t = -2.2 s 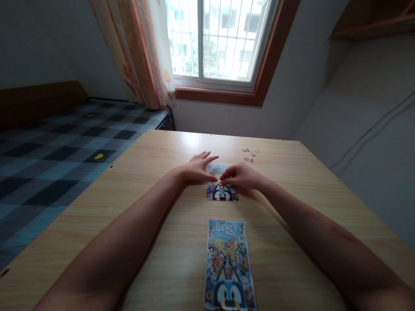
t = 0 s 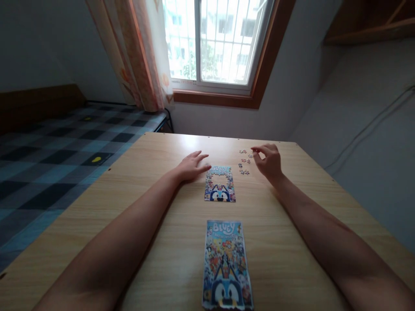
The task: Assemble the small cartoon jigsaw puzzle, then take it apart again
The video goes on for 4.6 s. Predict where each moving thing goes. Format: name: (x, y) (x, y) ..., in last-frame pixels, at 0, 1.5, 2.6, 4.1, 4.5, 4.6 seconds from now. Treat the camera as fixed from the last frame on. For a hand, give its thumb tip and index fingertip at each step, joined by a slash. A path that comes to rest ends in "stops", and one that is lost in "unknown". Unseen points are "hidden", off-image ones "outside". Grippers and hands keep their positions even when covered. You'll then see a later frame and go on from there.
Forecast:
small dark blue jigsaw piece: (240, 166) (240, 166) (241, 164) (227, 169) (222, 172) (220, 173)
left hand: (211, 167)/(208, 156) (195, 153)/(194, 149) (194, 155)/(194, 153) (224, 171)/(224, 167) (222, 172)/(221, 175) (219, 172)/(218, 174)
right hand: (255, 152)/(250, 151) (260, 162)/(259, 163) (244, 164)/(240, 164) (228, 171)/(227, 167) (223, 175)/(222, 171) (223, 177)/(220, 173)

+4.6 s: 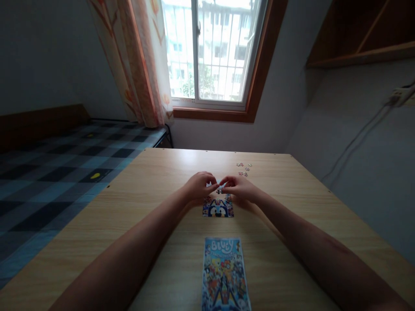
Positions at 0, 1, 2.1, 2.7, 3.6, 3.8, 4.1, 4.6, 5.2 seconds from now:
small dark blue jigsaw piece: (219, 187) (217, 197) stops
left hand: (218, 186)/(217, 189) (216, 204)/(221, 179) (211, 184)/(208, 171) (202, 176)/(194, 168) (197, 173)/(187, 167) stops
right hand: (222, 191)/(219, 187) (221, 197)/(216, 198) (261, 166)/(256, 164) (258, 168)/(258, 162) (257, 172)/(259, 167) (256, 171)/(258, 166) (257, 172)/(257, 165) (247, 187)/(244, 185) (249, 188)/(250, 187)

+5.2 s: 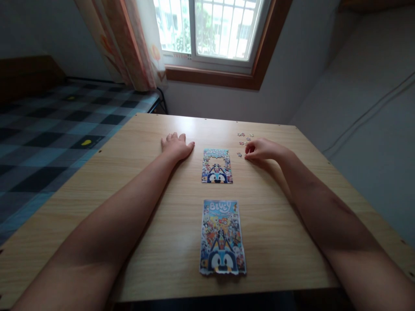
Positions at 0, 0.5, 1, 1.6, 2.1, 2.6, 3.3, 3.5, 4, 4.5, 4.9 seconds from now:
small multicolored jigsaw piece: (246, 156) (223, 156) (216, 161) stops
left hand: (194, 142)/(184, 137) (204, 146)/(203, 130) (213, 165)/(215, 139) (214, 166)/(216, 142) (209, 151)/(209, 138) (194, 140)/(196, 138) (189, 140)/(193, 143) (188, 140)/(193, 143) (186, 142)/(190, 146) stops
right hand: (246, 158)/(247, 157) (224, 160)/(222, 156) (218, 162)/(214, 160) (218, 162)/(214, 164) (258, 131)/(255, 129) (257, 140)/(257, 130) (253, 144)/(255, 130) (253, 144)/(255, 130) (246, 144)/(244, 137) (250, 139)/(248, 133) (244, 134)/(243, 132)

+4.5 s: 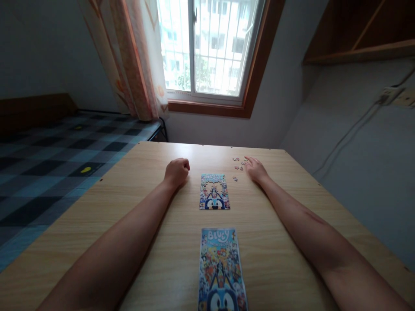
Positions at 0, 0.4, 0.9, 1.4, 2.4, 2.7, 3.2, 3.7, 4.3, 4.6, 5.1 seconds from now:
small colorful jigsaw piece: (237, 159) (237, 159) (237, 159) (239, 159) (222, 171) (213, 181) (213, 179) (213, 180) (213, 181) stops
left hand: (184, 168)/(188, 171) (184, 168)/(189, 171) (185, 168)/(190, 171) (185, 168)/(191, 171) (191, 169)/(196, 172) (201, 171)/(203, 170) (209, 177)/(207, 165) (209, 180)/(207, 167) (209, 180)/(207, 168) (209, 180)/(207, 167) (213, 179)/(209, 164)
right hand: (247, 163)/(244, 157) (240, 158)/(240, 156) (238, 160)/(238, 158) (239, 160)/(240, 159) (228, 170)/(223, 170) (216, 181)/(211, 181) (216, 182)/(212, 179) (217, 182)/(212, 180) (216, 182)/(211, 179) (217, 183)/(211, 180) (218, 176)/(216, 168)

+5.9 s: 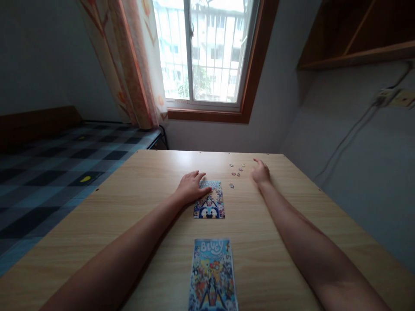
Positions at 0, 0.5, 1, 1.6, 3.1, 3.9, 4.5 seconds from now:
small yellowish jigsaw piece: (243, 166) (247, 167) (250, 170) (242, 166) (210, 183) (208, 188) (206, 191)
left hand: (211, 188)/(205, 174) (202, 174)/(202, 169) (199, 172)/(198, 166) (197, 173)/(199, 168) (200, 191)/(202, 190) (202, 188)/(202, 186) (203, 189)/(203, 187)
right hand: (254, 169)/(254, 160) (249, 169)/(248, 167) (251, 170)/(253, 170) (243, 166)/(241, 164) (217, 183)/(210, 185) (215, 189)/(207, 193) (213, 191)/(206, 195)

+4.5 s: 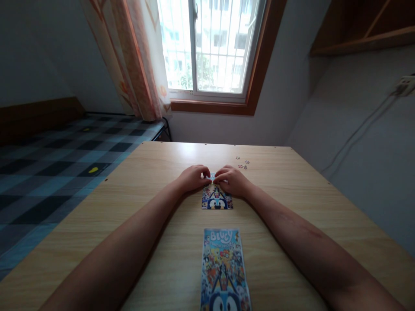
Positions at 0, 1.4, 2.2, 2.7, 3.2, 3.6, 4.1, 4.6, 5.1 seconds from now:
small pale jigsaw piece: (238, 158) (238, 158) (238, 158) (238, 158) (236, 157) (238, 158) (244, 153) (245, 158) (221, 173)
left hand: (209, 181)/(209, 179) (213, 172)/(208, 162) (213, 177)/(207, 164) (209, 170)/(207, 165) (207, 167)/(206, 163) (209, 167)/(208, 163) (210, 169)/(208, 164) (212, 173)/(208, 165) (211, 175)/(208, 166)
right hand: (220, 182)/(212, 186) (257, 164)/(257, 154) (256, 165)/(252, 155) (247, 160)/(243, 156) (237, 158)/(239, 155) (238, 157)/(240, 155) (243, 150)/(245, 151) (244, 156)/(245, 154) (222, 174)/(219, 172)

